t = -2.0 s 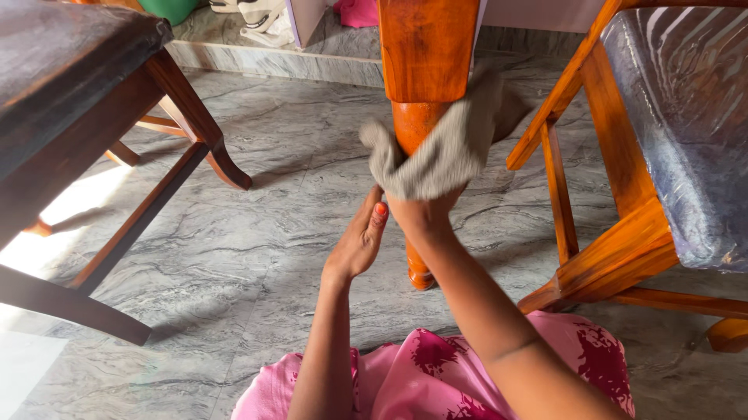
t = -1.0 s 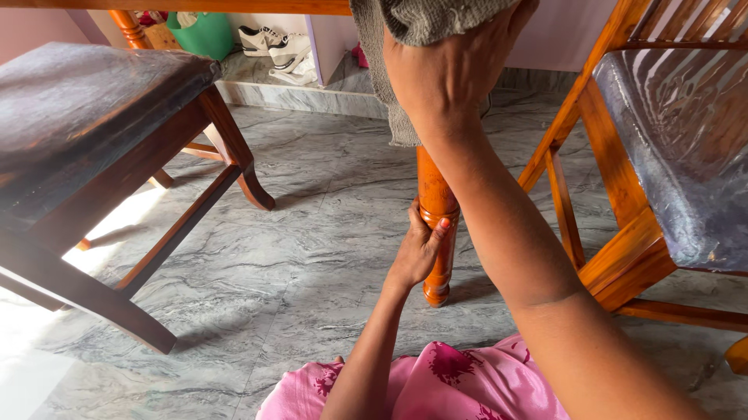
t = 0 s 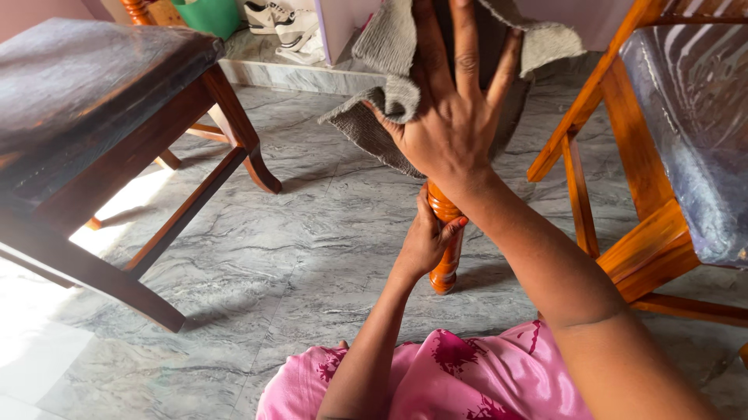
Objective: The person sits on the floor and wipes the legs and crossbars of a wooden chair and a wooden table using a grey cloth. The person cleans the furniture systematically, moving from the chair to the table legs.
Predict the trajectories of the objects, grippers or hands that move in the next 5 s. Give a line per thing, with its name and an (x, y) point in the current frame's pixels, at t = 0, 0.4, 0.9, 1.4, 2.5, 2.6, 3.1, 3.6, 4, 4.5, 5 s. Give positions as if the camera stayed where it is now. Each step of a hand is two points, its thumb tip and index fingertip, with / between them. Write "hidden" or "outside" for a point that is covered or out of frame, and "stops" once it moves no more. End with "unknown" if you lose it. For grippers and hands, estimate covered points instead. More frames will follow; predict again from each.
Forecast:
grey cloth: (432, 76) (427, 42) (455, 106) (399, 43) (434, 234) (435, 232) (415, 141) (417, 188) (426, 244) (436, 271) (425, 256)
left hand: (463, 219)/(429, 180) (461, 224)/(430, 186) (442, 223)/(419, 189) (450, 218)/(424, 182) (426, 242)/(394, 220) (427, 241)/(393, 215) (368, 143)/(351, 91) (390, 195)/(395, 169) (407, 237)/(414, 224) (443, 257)/(430, 241) (410, 238)/(407, 228)
right hand: (363, 97)/(391, 20) (409, 40)/outside (429, 118)/(434, 96) outside (421, 260)/(440, 222) (423, 259)/(431, 226) (430, 136)/(460, 101) (422, 186)/(447, 141) (440, 233)/(443, 205) (448, 265)/(436, 253) (449, 242)/(434, 241)

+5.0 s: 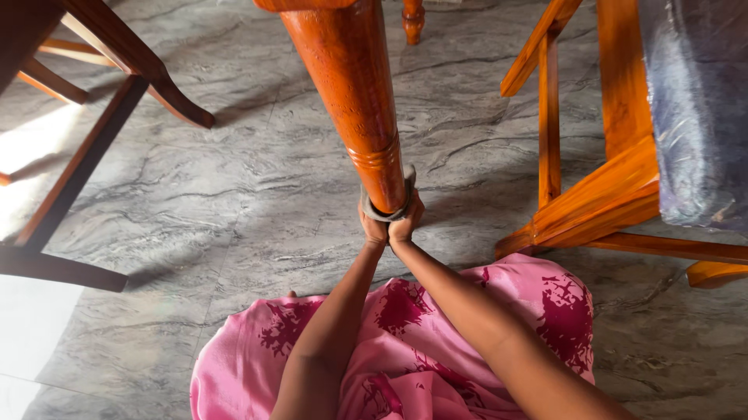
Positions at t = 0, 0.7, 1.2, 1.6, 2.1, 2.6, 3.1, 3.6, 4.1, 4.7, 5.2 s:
grey cloth: (392, 208) (399, 159) (394, 182) (390, 216) (404, 210) (413, 204) (393, 92) (389, 170) (393, 211) (405, 181) (411, 88)
left hand: (374, 189)/(370, 177) (362, 165)/(361, 147) (384, 183)/(373, 166) (370, 220)/(359, 207) (417, 214)/(377, 198) (388, 201)/(335, 182) (353, 213)/(310, 149) (363, 205)/(354, 174) (377, 231)/(364, 205) (359, 200)/(342, 149) (321, 92)/(338, 39)
right hand: (418, 190)/(402, 189) (408, 173)/(425, 140) (355, 190)/(394, 148) (371, 224)/(394, 194) (379, 220)/(398, 207) (380, 203)/(392, 192) (329, 111)/(388, 51) (352, 168)/(395, 127) (365, 206)/(388, 194) (348, 181)/(396, 136) (316, 92)/(406, 3)

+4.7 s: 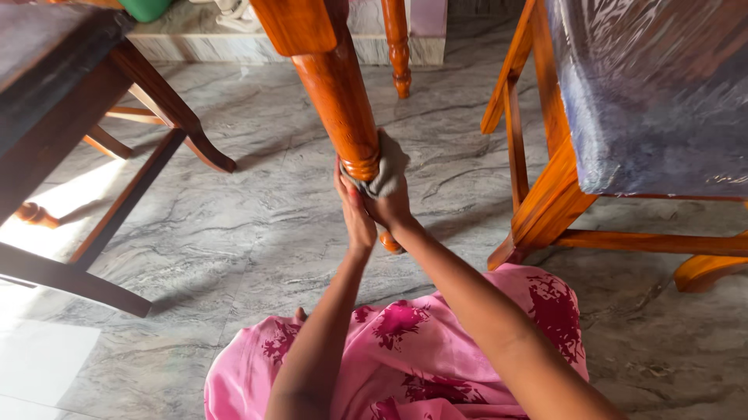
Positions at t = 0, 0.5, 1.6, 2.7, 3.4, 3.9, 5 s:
grey cloth: (383, 170) (375, 88) (214, 0) outside outside outside outside
left hand: (349, 188)/(337, 155) (319, 104)/(332, 71) outside outside outside outside outside
right hand: (340, 172)/(375, 136) (314, 93)/(367, 36) outside (370, 2)/outside outside (374, 8)/outside outside

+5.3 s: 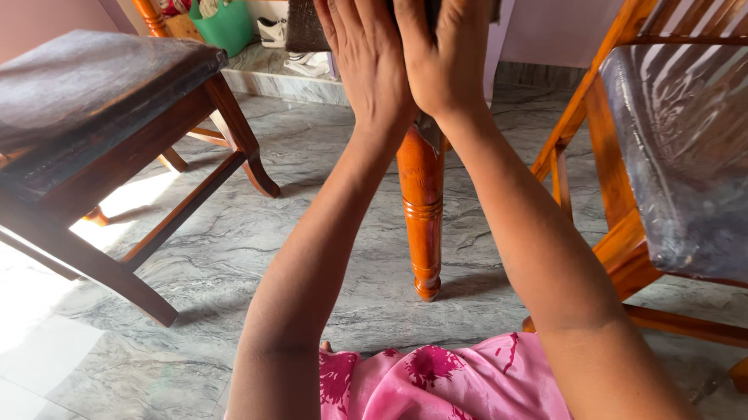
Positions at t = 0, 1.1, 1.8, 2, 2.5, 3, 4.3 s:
grey cloth: (395, 35) (434, 214) (416, 184) (426, 217) (431, 256) (418, 296) (417, 273)
left hand: (408, 9)/outside (418, 227)/(401, 193) (394, 201)/(382, 168) (382, 201)/(377, 182) (419, 221)/(386, 171) (411, 225)/(411, 199) (393, 228)/(401, 203)

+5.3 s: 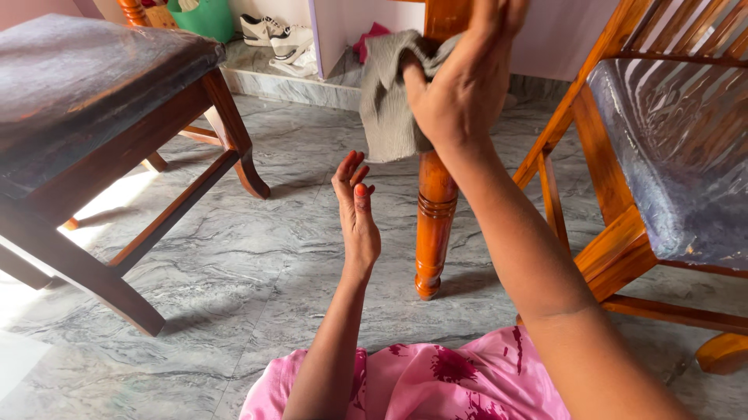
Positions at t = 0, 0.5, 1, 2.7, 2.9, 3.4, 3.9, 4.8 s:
grey cloth: (397, 96) (417, 64) (418, 68) hidden (416, 67) (426, 165) (426, 226) (328, 227)
left hand: (361, 187)/(352, 154) (416, 198)/(409, 168) (444, 206)/(431, 173) (408, 70)/outside (414, 144)/(351, 72) (435, 210)/(371, 162) (408, 228)/(396, 207) (454, 173)/(393, 135)
right hand: (425, 63)/outside outside outside unknown

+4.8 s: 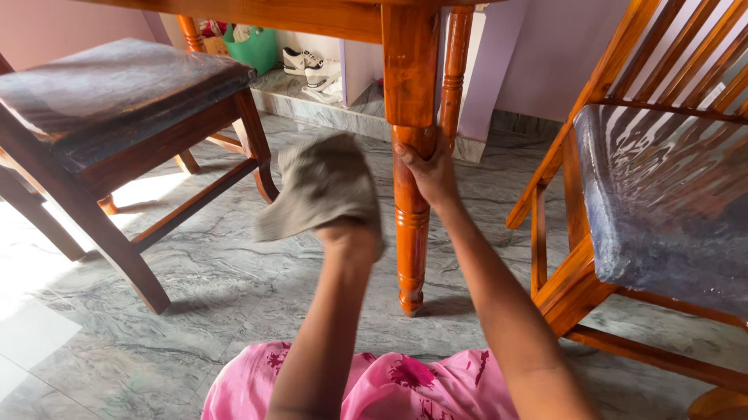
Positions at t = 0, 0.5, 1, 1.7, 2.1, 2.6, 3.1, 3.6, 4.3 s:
grey cloth: (321, 189) (378, 67) (312, 51) (393, 63) (403, 105) (442, 69) (377, 32) (375, 74) (407, 204)
left hand: (417, 156)/(376, 127) (444, 31)/outside (348, 24)/outside (451, 56)/(399, 5) (452, 112)/(420, 57) (460, 67)/(481, 25) (405, 18)/outside (430, 50)/(391, 21) (403, 217)/(392, 202)
right hand: (399, 150)/(421, 126) (398, 146)/(414, 126) (410, 144)/(424, 123) (408, 151)/(429, 123) (412, 153)/(432, 127) (425, 152)/(447, 123) (400, 40)/outside (447, 34)/(437, 43) (405, 206)/(424, 180)

